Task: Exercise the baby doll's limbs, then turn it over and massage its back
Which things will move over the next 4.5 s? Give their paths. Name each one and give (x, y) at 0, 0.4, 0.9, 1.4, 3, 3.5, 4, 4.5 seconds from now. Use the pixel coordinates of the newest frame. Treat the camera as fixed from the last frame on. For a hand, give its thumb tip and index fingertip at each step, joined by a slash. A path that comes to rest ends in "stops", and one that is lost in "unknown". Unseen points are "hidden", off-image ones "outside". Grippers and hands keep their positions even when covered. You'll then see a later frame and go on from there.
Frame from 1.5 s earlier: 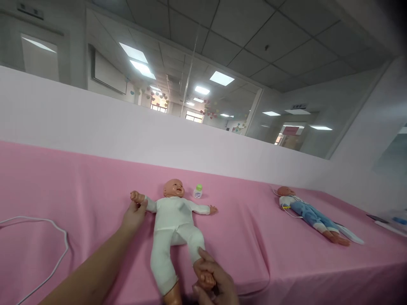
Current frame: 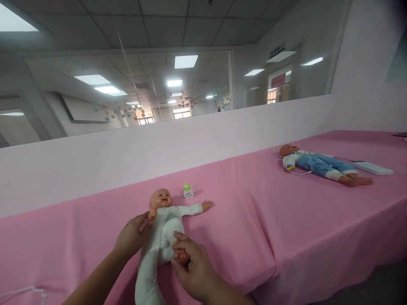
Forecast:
baby doll in white outfit: (164, 230) (161, 232) (167, 241) (159, 234) (158, 235) (158, 235) (165, 239) (157, 238)
left hand: (151, 223)/(153, 216) (153, 225)/(152, 217) (124, 227)/(127, 227) (155, 231)/(157, 220) (148, 231)/(147, 222) (152, 232)/(152, 221) (128, 227)/(129, 228) (132, 225)/(132, 224)

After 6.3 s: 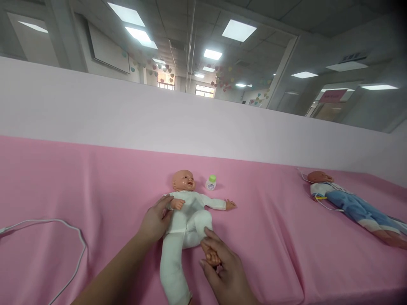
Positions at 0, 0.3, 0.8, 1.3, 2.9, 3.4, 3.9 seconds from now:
left hand: (171, 210)/(173, 198) (171, 211)/(174, 197) (147, 196)/(149, 196) (153, 196)/(153, 194) (144, 197)/(123, 192) (156, 199)/(146, 190) (184, 201)/(176, 192)
right hand: (205, 262)/(202, 242) (196, 244)/(193, 229) (209, 288)/(208, 268) (213, 288)/(213, 267) unknown

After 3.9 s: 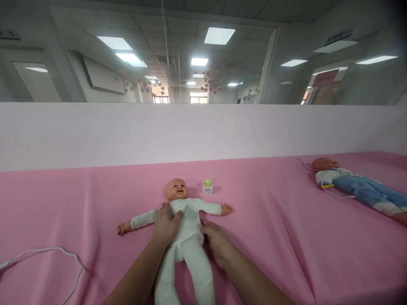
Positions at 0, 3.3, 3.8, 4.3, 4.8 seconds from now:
baby doll in white outfit: (186, 227) (183, 235) (180, 235) (176, 233) (176, 232)
left hand: (179, 210)/(171, 203) (152, 253)/(156, 243) unknown
right hand: (198, 226)/(195, 224) (207, 218)/(211, 212) (187, 289)/(180, 293) (172, 304)/(160, 287) outside/(153, 288)

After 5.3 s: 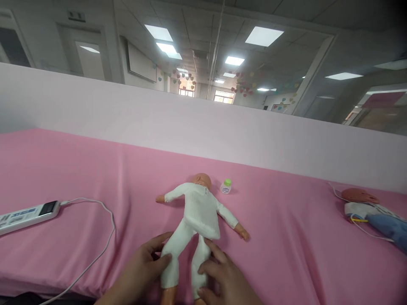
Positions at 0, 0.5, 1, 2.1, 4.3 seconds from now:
baby doll in white outfit: (201, 217) (199, 216) (198, 216) (196, 216) (196, 207)
left hand: (173, 257)/(180, 236) (149, 280)/(158, 264) (164, 269)/(180, 256) (189, 247)/(198, 225) (192, 212)/(197, 202)
right hand: (205, 293)/(198, 282) (210, 289)/(204, 257) (213, 259)/(211, 240) (199, 249)/(198, 223) (202, 212)/(195, 202)

